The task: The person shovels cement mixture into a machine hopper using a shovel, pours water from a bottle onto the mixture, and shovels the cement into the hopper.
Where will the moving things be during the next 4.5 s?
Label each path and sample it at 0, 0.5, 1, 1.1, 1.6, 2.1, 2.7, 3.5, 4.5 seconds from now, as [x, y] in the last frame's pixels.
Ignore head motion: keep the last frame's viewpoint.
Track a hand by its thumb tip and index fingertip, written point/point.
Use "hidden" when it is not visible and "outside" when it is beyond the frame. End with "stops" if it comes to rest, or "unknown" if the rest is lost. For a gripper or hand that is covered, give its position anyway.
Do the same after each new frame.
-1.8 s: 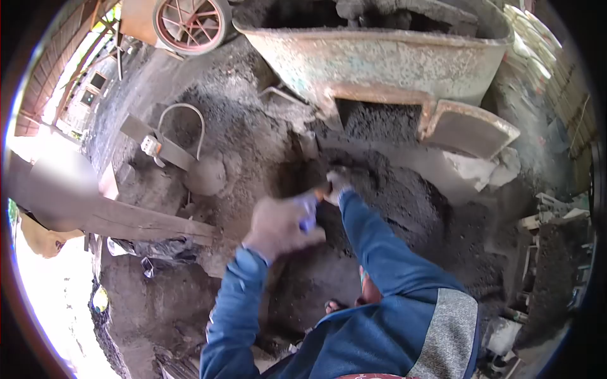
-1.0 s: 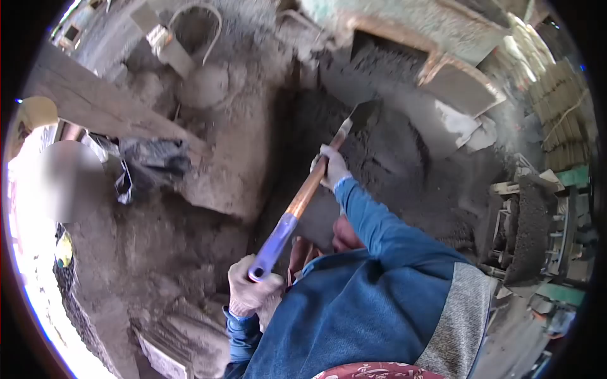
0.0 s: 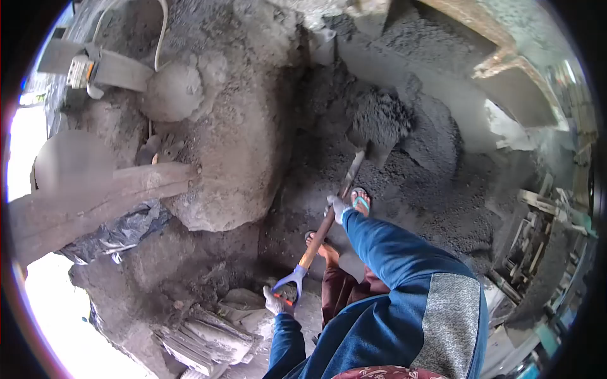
shovel with wooden shaft and purple D-grip: [336, 207] [440, 229] [482, 277] [456, 273] [481, 245] [533, 242] [522, 281] [465, 289] [507, 327]
left hand: [263, 288]/[274, 287] [315, 223]/[321, 238] [336, 315]/[339, 303] [294, 316]/[295, 302] [315, 280]/[318, 276] [314, 241]/[316, 244] [482, 248]/[480, 243] [487, 272]/[486, 273] [518, 338]/[516, 336]
right hand: [328, 195]/[329, 202] [442, 216]/[439, 219] [496, 242]/[492, 240] [475, 235]/[469, 235] [480, 236]/[478, 240] [524, 241]/[524, 243] [504, 306]/[508, 308] [392, 370]/[400, 373] outside

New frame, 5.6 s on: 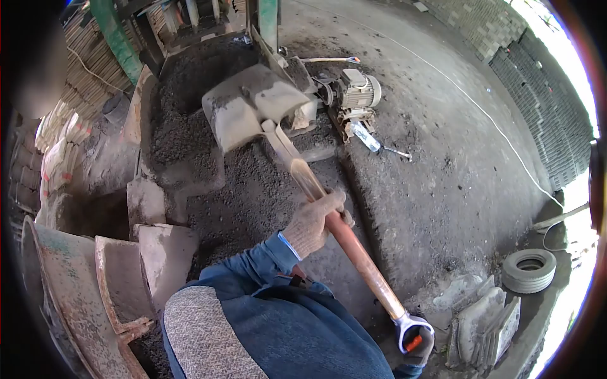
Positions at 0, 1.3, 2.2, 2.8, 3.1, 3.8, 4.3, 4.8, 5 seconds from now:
shovel with wooden shaft and purple D-grip: [324, 208] [332, 228] [296, 179] [287, 161] [255, 127] [324, 241] [291, 173] [313, 184] [226, 160]
left hand: [339, 196]/[339, 201] [325, 201]/[329, 212] [277, 160]/[303, 173] [268, 142]/[295, 157] [235, 93]/[252, 105] [335, 227]/[336, 233] [282, 137]/[285, 149] [289, 170]/[330, 174] [227, 148]/[270, 145]
right hand: [424, 328]/[416, 322] [418, 322]/[407, 322] [412, 304]/[403, 300] [403, 297]/[394, 294] [340, 231]/[335, 229] [403, 349]/[407, 345] [397, 305]/[397, 300] unknown

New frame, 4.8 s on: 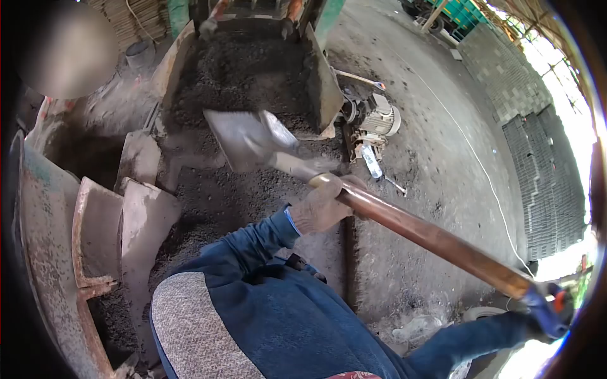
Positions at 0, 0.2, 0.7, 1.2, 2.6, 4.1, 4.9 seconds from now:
shovel with wooden shaft and purple D-grip: [356, 197] [330, 156] [301, 120] [272, 281] [301, 366] [170, 327] [327, 369]
left hand: [339, 179]/[367, 193] [285, 137]/[326, 148] [274, 83]/[276, 93] [245, 267]/[252, 273] outside outside outside

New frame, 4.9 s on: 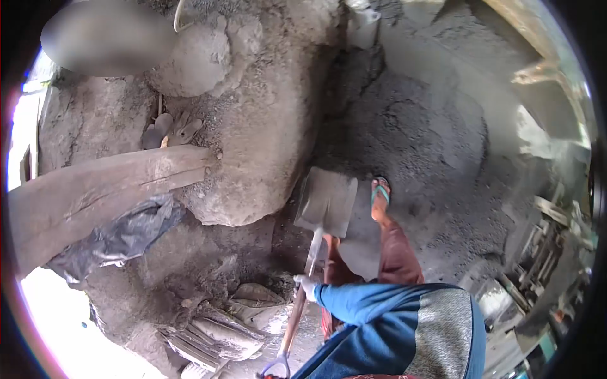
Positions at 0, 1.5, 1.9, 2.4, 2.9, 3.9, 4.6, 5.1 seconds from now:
shovel with wooden shaft and purple D-grip: [306, 275] hidden [555, 306] [438, 275] [337, 289] [477, 266] [542, 324] [510, 354]

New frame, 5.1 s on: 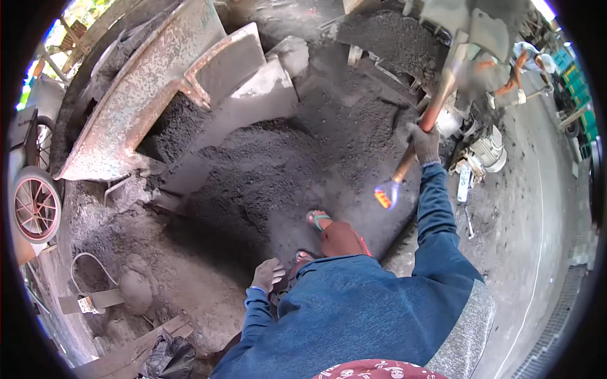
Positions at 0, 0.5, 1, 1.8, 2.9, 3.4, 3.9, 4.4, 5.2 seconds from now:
shovel with wooden shaft and purple D-grip: [432, 114] [355, 183] [381, 187] [382, 101] [354, 94] [392, 113] [369, 181] [341, 231] [375, 143]
left hand: [276, 260]/[280, 261] [359, 170]/[358, 171] [360, 173]/[362, 177] [383, 96]/[382, 99] [362, 103]/[362, 109] [396, 128]/[396, 135] [371, 179]/[366, 184] [337, 243]/[335, 245] [366, 157]/[359, 154]
right hand: [410, 124]/[416, 125] [371, 211]/[372, 201] [464, 231]/[468, 222] [401, 120]/[400, 122] [390, 107]/[389, 110] [428, 115]/[425, 122] [372, 270]/[377, 269] [320, 292]/[320, 292] [359, 174]/[358, 175]

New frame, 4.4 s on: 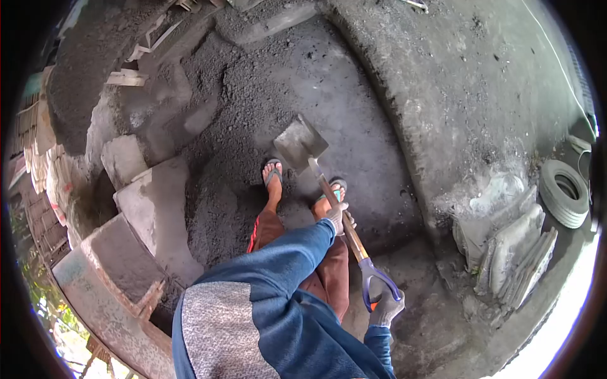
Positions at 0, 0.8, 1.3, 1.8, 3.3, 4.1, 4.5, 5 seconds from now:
shovel with wooden shaft and purple D-grip: [334, 204] [234, 97] [274, 147] [319, 223] [238, 170] [79, 135] [40, 86] [165, 99]
left hand: [347, 204]/[348, 208] [248, 119]/[242, 125] [271, 138]/[279, 146] [333, 223]/[333, 226] [241, 235]/[238, 243] [71, 95]/[81, 97] unknown
right hand: [386, 290]/[387, 287] [269, 138]/[271, 137] [321, 222]/[322, 220] [384, 303]/[388, 300] [392, 259]/[398, 248] [355, 372]/[371, 354] [85, 241]/[89, 171] [406, 263]/[402, 252]

